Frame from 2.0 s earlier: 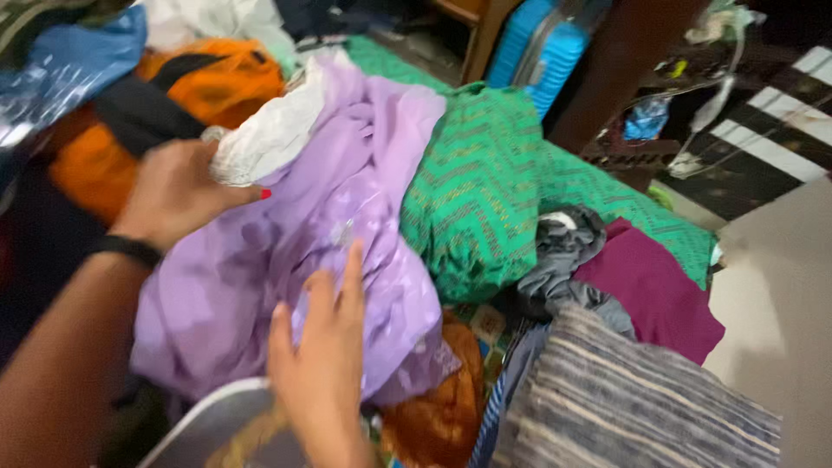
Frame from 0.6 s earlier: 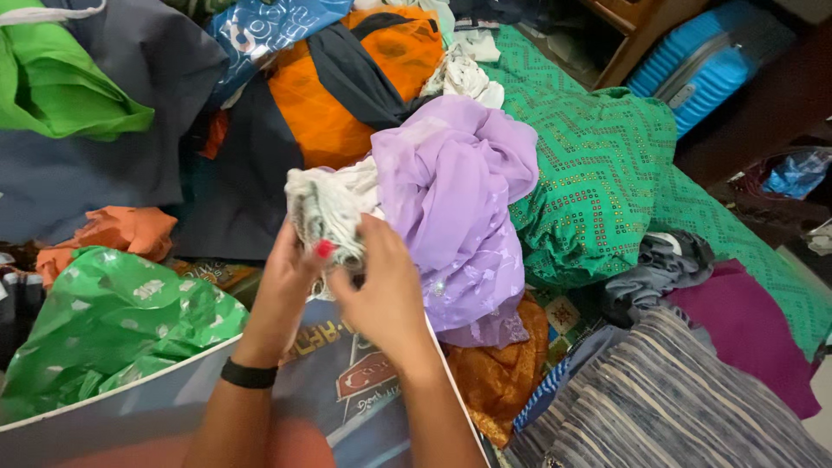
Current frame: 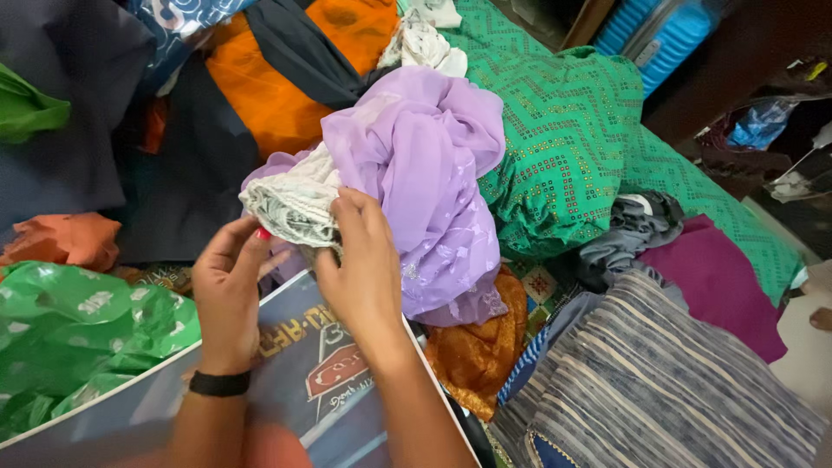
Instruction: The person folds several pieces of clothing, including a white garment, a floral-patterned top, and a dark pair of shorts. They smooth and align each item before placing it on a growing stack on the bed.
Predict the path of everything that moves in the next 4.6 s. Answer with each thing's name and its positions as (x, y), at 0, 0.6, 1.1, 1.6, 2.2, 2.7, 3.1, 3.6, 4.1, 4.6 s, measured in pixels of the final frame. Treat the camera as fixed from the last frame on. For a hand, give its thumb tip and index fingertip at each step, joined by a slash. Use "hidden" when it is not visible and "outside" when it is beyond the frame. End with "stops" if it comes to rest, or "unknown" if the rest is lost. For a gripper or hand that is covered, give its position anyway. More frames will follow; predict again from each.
white crinkled garment: (296, 202) (321, 222) (414, 171) outside (661, 233) (626, 213) (655, 240) (525, 261) (512, 287) (509, 292)
left hand: (261, 233)/(269, 213) (300, 260)/(286, 228) (403, 286)/(364, 241) (562, 171)/(527, 96) (577, 237)/(628, 178) (516, 280)/(511, 236) (546, 349)/(523, 290) (503, 280)/(528, 224) (495, 302)/(495, 276) (470, 291)/(472, 254)
right hand: (329, 246)/(334, 202) (341, 244)/(368, 191) (464, 192)/(460, 160) unknown

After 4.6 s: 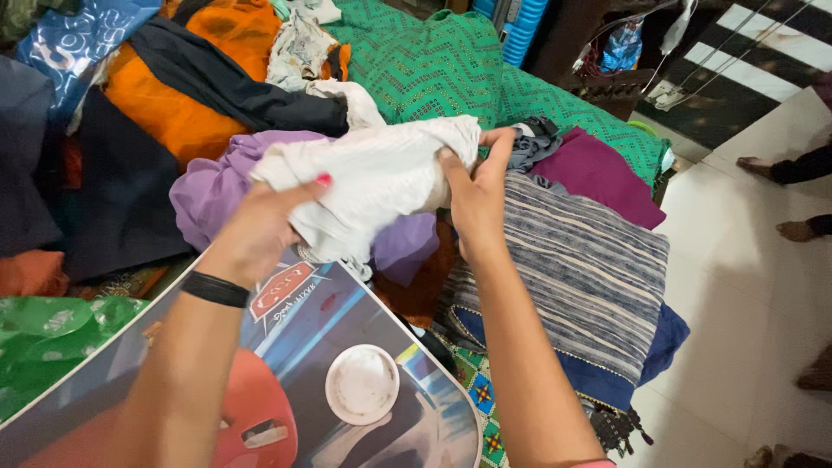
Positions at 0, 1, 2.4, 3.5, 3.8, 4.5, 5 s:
white crinkled garment: (368, 182) (420, 169) (295, 243) (270, 262) (288, 305) (283, 305) (276, 291)
left hand: (328, 182)/(332, 161) (401, 267)/(415, 198) (218, 254)/(242, 240) (299, 315)/(297, 306) (266, 309)/(274, 298) (314, 283)/(296, 271) (299, 273)/(301, 251)
right hand: (441, 151)/(473, 128) (484, 61)/(561, 24) (247, 294)/(260, 242) (352, 240)/(378, 222) (352, 232)/(372, 231) (330, 245)/(356, 249) (314, 272)/(342, 252)

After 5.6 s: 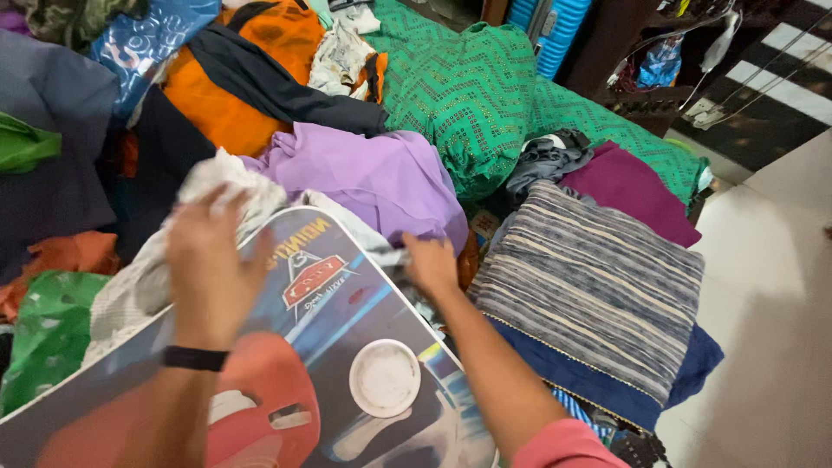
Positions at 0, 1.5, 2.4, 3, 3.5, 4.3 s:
white crinkled garment: (221, 221) (446, 180) (441, 201) (505, 179) (493, 186) (434, 130)
left hand: (263, 232)/(241, 192) (463, 198)/(463, 156) (435, 145)/(447, 136) (436, 195)/(425, 161) (407, 139)/(436, 135) outside
right hand: (402, 259)/(402, 234) (484, 160)/(499, 138) (482, 187)/(499, 162) (583, 136)/(620, 119) outside (517, 114)/(509, 111)

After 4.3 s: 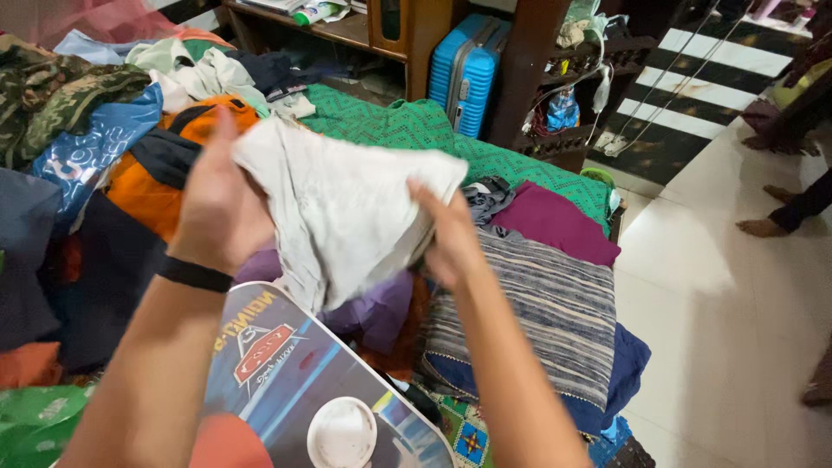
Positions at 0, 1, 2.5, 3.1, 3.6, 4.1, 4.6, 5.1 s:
white crinkled garment: (345, 208) (334, 188) (224, 27) (284, 239) (256, 184) outside (233, 278) (251, 365)
left hand: (216, 103)/(305, 112) (237, 94)/(254, 90) outside (128, 154)/(136, 139) (201, 190)/(122, 73) outside (156, 276)/(143, 247) (287, 382)/(252, 326)
right hand: (415, 184)/(413, 180) (396, 65)/(411, 66) outside (360, 127)/(393, 111) (361, 88)/outside unknown

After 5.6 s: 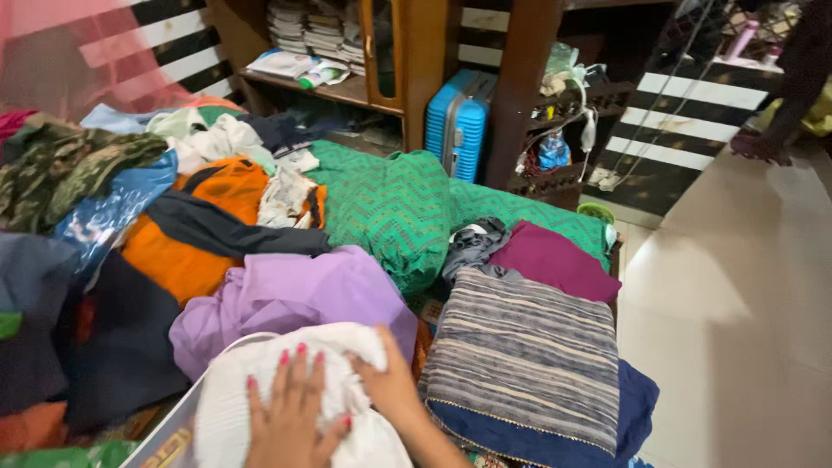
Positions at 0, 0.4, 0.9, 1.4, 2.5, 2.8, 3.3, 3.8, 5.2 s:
white crinkled garment: (299, 396) (517, 352) (515, 358) (502, 356) (532, 340) stops
cream floral-patterned top: (287, 198) (287, 198) (287, 198) (287, 198) (287, 198) (287, 198) (287, 198) (281, 209) (395, 267)
dark charcoal garment: (227, 233) (227, 233) (227, 233) (227, 233) (227, 233) (227, 233) (227, 233) (224, 241) (155, 302)
left hand: (349, 418)/(318, 356) (513, 363)/(485, 308) (459, 326)/(441, 307) (514, 341)/(512, 301) (484, 333)/(446, 307) (387, 296)/(357, 273) (288, 286)/(264, 269) (258, 274)/(234, 266) (380, 330)/(351, 265)
right hand: (352, 359)/(375, 329) (574, 303)/(583, 308) (592, 357)/(627, 340) (519, 319)/(538, 302) (527, 333)/(551, 322) (494, 304)/(519, 286) (310, 243)/(310, 216) (288, 233)/(276, 217) (441, 267)/(436, 256)

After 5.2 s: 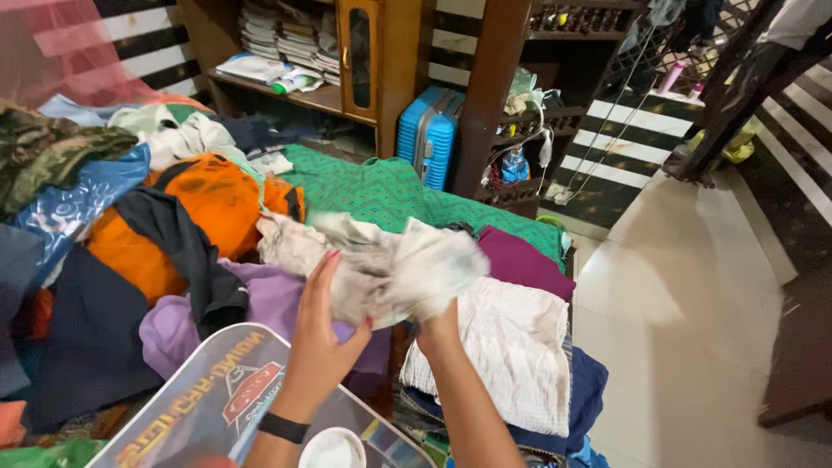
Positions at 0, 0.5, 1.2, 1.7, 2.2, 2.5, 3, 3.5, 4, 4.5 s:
cream floral-patterned top: (377, 266) (342, 267) (362, 304) (346, 322) (325, 317) (311, 336) (343, 318) (273, 317) (264, 317) (310, 326)
left hand: (368, 323)/(341, 259) (317, 270)/(311, 257) (323, 316)/(319, 303) (351, 332)/(316, 271) (243, 287)/(251, 255) (254, 342)/(265, 309) (246, 277)/(263, 271) (114, 246)/(140, 249) (171, 260)/(201, 260) (171, 303)/(187, 302)
right hand: (423, 266)/(418, 256) (367, 261)/(386, 253) (395, 256)/(429, 244) (395, 280)/(405, 263) (412, 282)/(424, 258) (449, 293)/(442, 265) (440, 264)/(428, 269) (451, 282)/(460, 278) (342, 335)/(339, 294) (423, 258)/(431, 262)

